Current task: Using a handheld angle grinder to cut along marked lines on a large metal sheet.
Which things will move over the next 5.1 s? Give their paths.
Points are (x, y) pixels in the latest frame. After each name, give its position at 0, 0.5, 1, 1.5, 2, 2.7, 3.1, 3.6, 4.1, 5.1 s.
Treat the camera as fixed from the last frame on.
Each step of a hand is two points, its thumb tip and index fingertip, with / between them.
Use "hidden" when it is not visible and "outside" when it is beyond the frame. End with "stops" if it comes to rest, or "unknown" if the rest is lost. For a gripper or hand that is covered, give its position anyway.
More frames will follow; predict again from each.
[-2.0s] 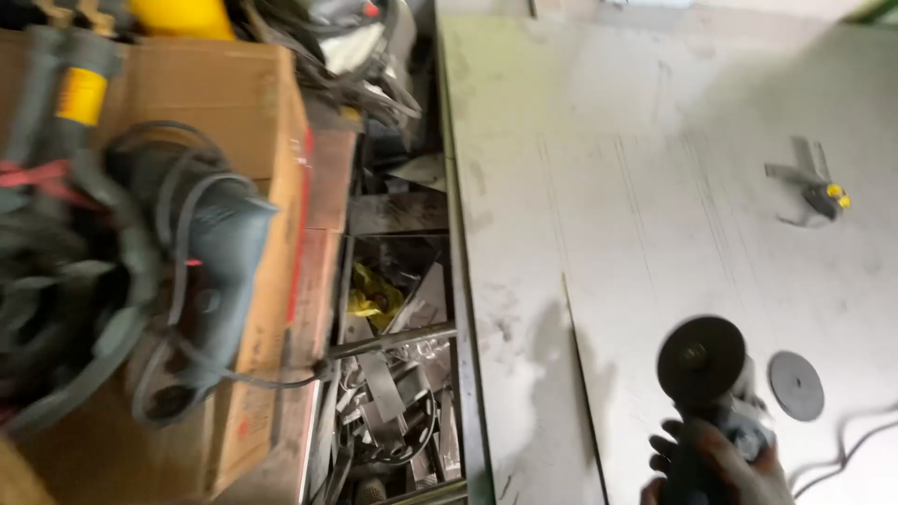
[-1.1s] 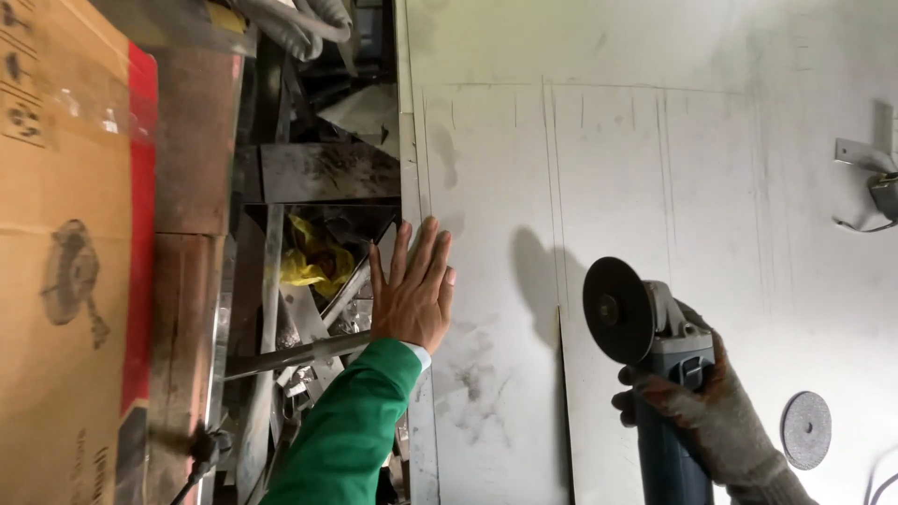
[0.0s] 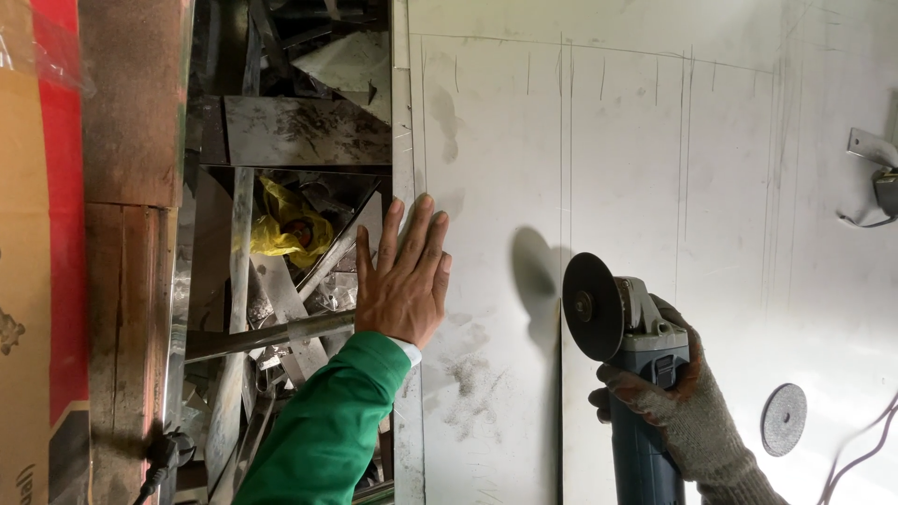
angle grinder: (640, 368) (636, 369) (633, 365) (631, 359) (628, 356) (621, 340) (616, 339) (617, 316) (616, 302) (617, 277)
right hand: (612, 380)/(642, 308) (611, 381)/(640, 308) (599, 376)/(633, 301) (598, 367)/(627, 301) (596, 361)/(626, 297) (589, 345)/(633, 279) (581, 338)/(596, 282) (582, 309)/(604, 250) (578, 285)/(595, 247) (583, 258)/(617, 208)

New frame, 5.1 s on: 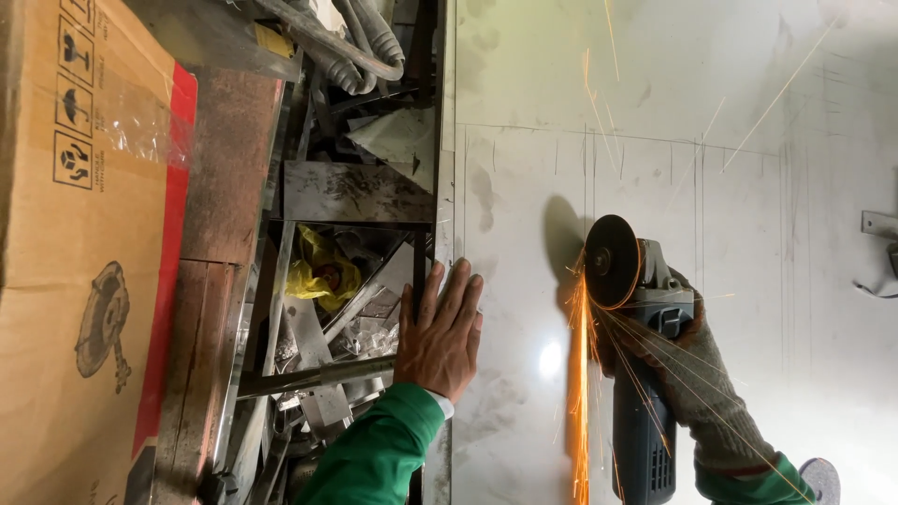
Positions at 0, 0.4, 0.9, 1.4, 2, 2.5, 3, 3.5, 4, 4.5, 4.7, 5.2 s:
angle grinder: (645, 341) (646, 332) (646, 323) (645, 301) (646, 291) (644, 276) (644, 269) (643, 246) (643, 243) (641, 232) stops
right hand: (613, 322)/(643, 277) (619, 314)/(644, 264) (620, 307)/(639, 258) (616, 284)/(641, 240) (613, 269)/(642, 230) (614, 257)/(646, 216) (614, 246)/(645, 208) (598, 217)/(612, 222) (616, 220)/(643, 187) (603, 205)/(639, 177) (612, 207)/(645, 177) (614, 201)/(647, 169)

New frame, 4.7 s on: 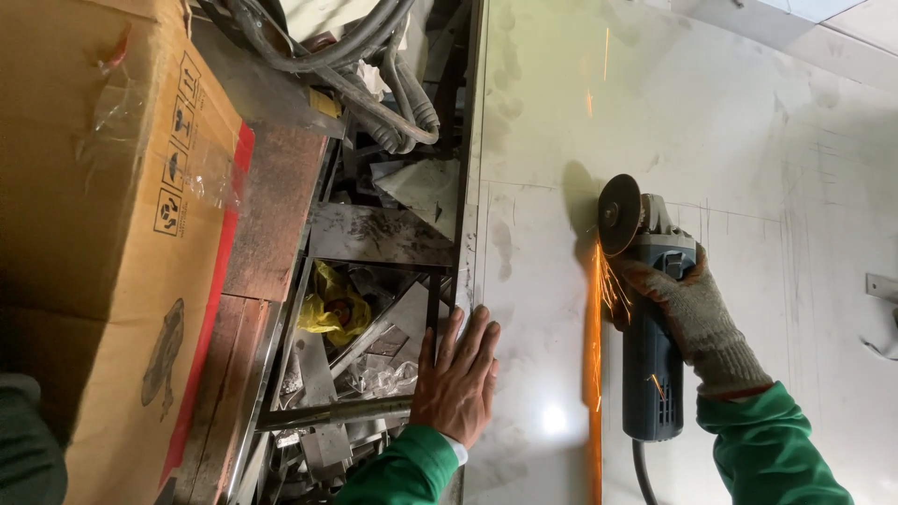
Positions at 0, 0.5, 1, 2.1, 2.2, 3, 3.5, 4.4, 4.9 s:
angle grinder: (654, 292) (653, 285) (780, 484) outside outside outside outside outside outside
left hand: (495, 367)/(498, 323) (493, 368)/(497, 323) (490, 359)/(494, 316) outside outside outside outside outside outside
right hand: (625, 267)/(655, 239) (627, 262)/(657, 233) (770, 469)/(756, 417) outside outside outside outside outside outside

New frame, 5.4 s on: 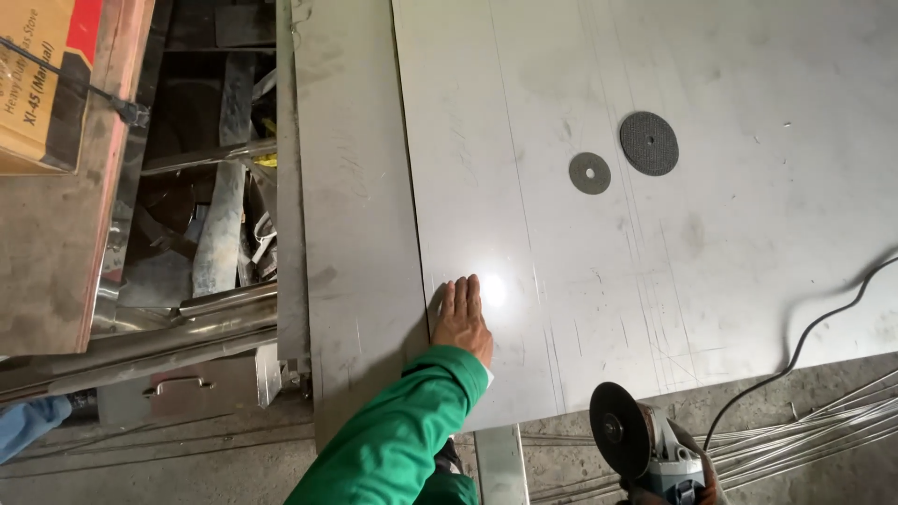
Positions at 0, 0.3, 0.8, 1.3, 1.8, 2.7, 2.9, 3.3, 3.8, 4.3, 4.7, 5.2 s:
angle grinder: outside (649, 492) outside outside outside outside outside (629, 498) (622, 484) (621, 475) (619, 467) (620, 462)
left hand: (476, 327)/(478, 294) (479, 322)/(483, 295) (483, 389)/(486, 293) (486, 400)/(484, 297) stops

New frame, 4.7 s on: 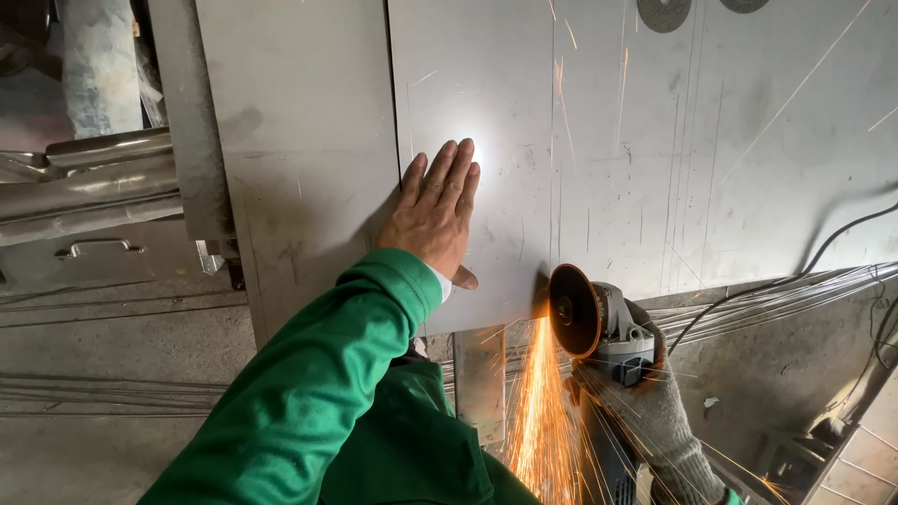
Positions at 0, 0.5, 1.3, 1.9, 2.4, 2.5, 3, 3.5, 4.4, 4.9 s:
angle grinder: (613, 375) (613, 367) (616, 349) (616, 334) (615, 319) (615, 317) (616, 310) (614, 307) (615, 288) (616, 281)
right hand: (584, 376)/(623, 308) (583, 369)/(623, 304) (582, 345)/(623, 279) (580, 329)/(622, 264) (584, 320)/(627, 254) (581, 312)/(619, 253) (582, 303)/(627, 240) (586, 306)/(628, 239) (584, 278)/(623, 211) (584, 268)/(632, 204)

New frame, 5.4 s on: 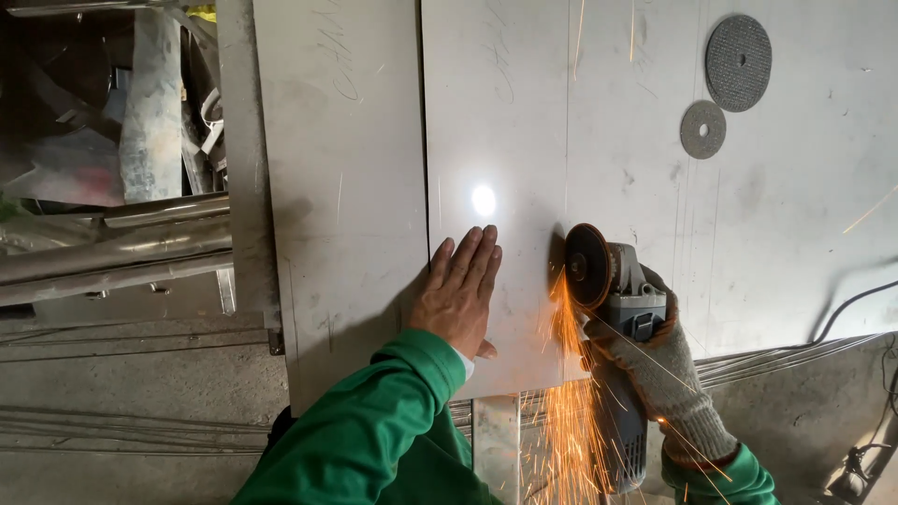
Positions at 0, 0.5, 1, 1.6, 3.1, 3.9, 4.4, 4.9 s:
angle grinder: (623, 344) (623, 328) (623, 315) (621, 306) (621, 268) (616, 245) (614, 239) (728, 351)
left hand: (496, 358)/(499, 253) (495, 356)/(499, 252) (494, 351)/(498, 250) (494, 350)/(499, 250) (494, 358)/(499, 250) (495, 349)/(497, 253) (493, 350)/(496, 255) (474, 375)/(504, 314)
right hand: (593, 335)/(635, 276) (592, 317)/(634, 258) (592, 302)/(632, 245) (590, 291)/(631, 236) (589, 251)/(627, 197) (582, 226)/(626, 173) (584, 224)/(627, 168) (695, 328)/(758, 276)

